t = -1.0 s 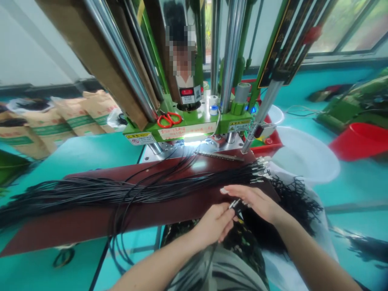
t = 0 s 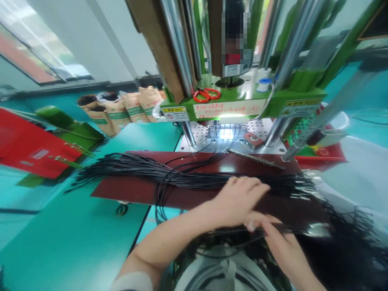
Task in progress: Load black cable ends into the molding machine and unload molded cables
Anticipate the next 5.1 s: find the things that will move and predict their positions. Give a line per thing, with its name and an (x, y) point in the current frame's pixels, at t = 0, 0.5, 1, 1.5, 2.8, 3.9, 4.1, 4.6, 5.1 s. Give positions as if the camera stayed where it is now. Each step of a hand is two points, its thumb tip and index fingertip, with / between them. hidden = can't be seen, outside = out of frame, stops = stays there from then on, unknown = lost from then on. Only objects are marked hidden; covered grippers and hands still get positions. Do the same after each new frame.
small bunch of black cables with metal plugs: (267, 233) (255, 230) (258, 224) (263, 222) (266, 234) (272, 239) (270, 238) (278, 237) (281, 225)
left hand: (267, 223)/(264, 192) (214, 164)/(214, 159) (210, 156)/(213, 152) (210, 154)/(211, 150) (222, 188)/(219, 180) (250, 209)/(249, 199) (250, 202)/(250, 194) (265, 197)/(259, 198) (263, 185)/(261, 189)
right hand: (266, 220)/(259, 225) (265, 212)/(258, 205) (261, 201)/(253, 196) (266, 201)/(259, 195) (279, 213)/(273, 206) (278, 218)/(269, 215) (277, 217)/(269, 214) (281, 215)/(272, 213) (292, 201)/(282, 195)

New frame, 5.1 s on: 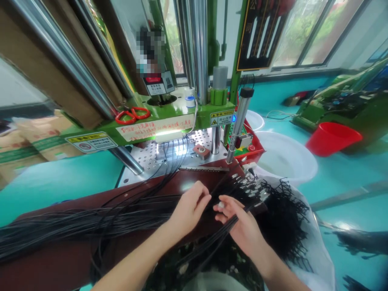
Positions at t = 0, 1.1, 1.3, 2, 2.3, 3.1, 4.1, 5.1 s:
small bunch of black cables with metal plugs: (227, 228) (214, 231) (215, 229) (181, 214) (193, 211) (187, 210) (188, 213) (186, 214)
metal connector holder bar: (204, 169) (204, 169) (204, 169) (198, 177) (198, 176) (201, 176) (197, 174) (194, 179)
left hand: (208, 195)/(207, 200) (226, 213)/(227, 222) (222, 208)/(223, 215) (184, 194)/(185, 200) (201, 192)/(201, 200) (188, 186)/(193, 192) (185, 182)/(186, 188) (179, 179)/(179, 187)
right hand: (232, 200)/(224, 198) (207, 215)/(193, 195) (205, 210)/(191, 189) (212, 186)/(211, 188) (206, 180)/(200, 175) (207, 181)/(204, 173) (204, 182)/(201, 175) (200, 186)/(197, 178)

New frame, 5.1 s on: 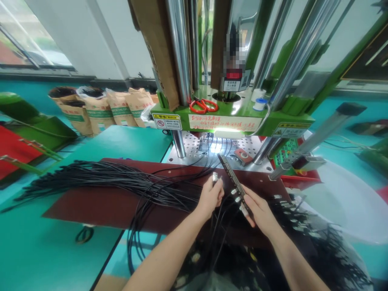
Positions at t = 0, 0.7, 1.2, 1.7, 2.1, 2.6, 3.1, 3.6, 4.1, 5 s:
small bunch of black cables with metal plugs: (218, 214) (219, 215) (224, 216) (223, 215) (223, 216) (223, 216) (231, 213) (232, 205) stops
metal connector holder bar: (235, 184) (232, 187) (230, 189) (229, 190) (228, 192) (231, 193) (252, 203) (248, 196) stops
left hand: (224, 179)/(220, 186) (220, 179)/(218, 191) (223, 185)/(214, 200) (219, 183)/(213, 200) (216, 182)/(208, 200) (219, 180)/(213, 192) (217, 165)/(204, 161) (217, 167)/(209, 165) stops
right hand: (244, 194)/(237, 184) (241, 196)/(235, 186) (241, 197)/(233, 187) (239, 198)/(232, 188) (238, 198)/(231, 189) (241, 203)/(236, 190) (253, 193)/(255, 195) unknown

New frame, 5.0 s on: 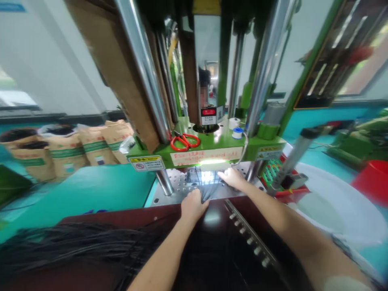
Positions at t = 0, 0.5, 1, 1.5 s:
metal connector holder bar: hidden hidden (204, 170) (200, 181)
small bunch of black cables with molded ends: (203, 192) (196, 190) (193, 211) (188, 272)
left hand: (207, 200)/(200, 199) (206, 198)/(200, 194) (208, 205)/(225, 200) (210, 245)/(208, 258)

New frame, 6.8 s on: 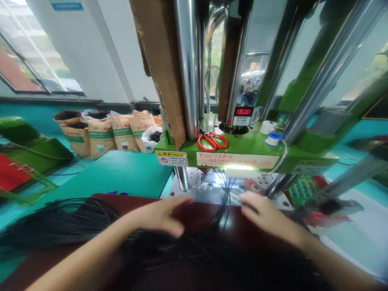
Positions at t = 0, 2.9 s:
left hand: (183, 232)/(193, 198) (229, 178)/(226, 176)
right hand: (245, 213)/(238, 198) (231, 173)/(228, 171)

